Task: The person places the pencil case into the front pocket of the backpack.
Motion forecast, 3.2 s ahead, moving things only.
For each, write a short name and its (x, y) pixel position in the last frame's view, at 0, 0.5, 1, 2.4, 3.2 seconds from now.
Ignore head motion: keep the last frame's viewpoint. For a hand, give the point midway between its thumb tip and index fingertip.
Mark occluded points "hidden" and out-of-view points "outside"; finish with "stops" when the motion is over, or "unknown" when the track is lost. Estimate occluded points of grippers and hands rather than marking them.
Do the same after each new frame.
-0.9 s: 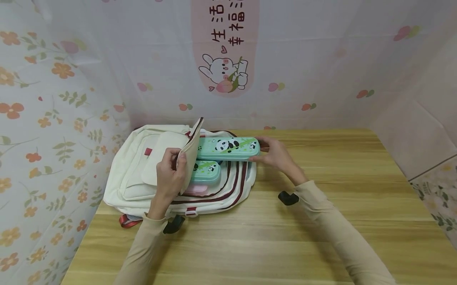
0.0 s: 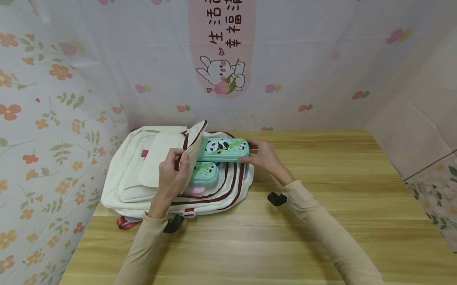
green panda pencil case: (217, 148) (214, 148) (206, 149) (203, 151) hidden
left hand: (187, 156) (187, 155) (188, 155) (187, 159) (218, 171)
right hand: (243, 150) (239, 148) (227, 148) (217, 150) (241, 155)

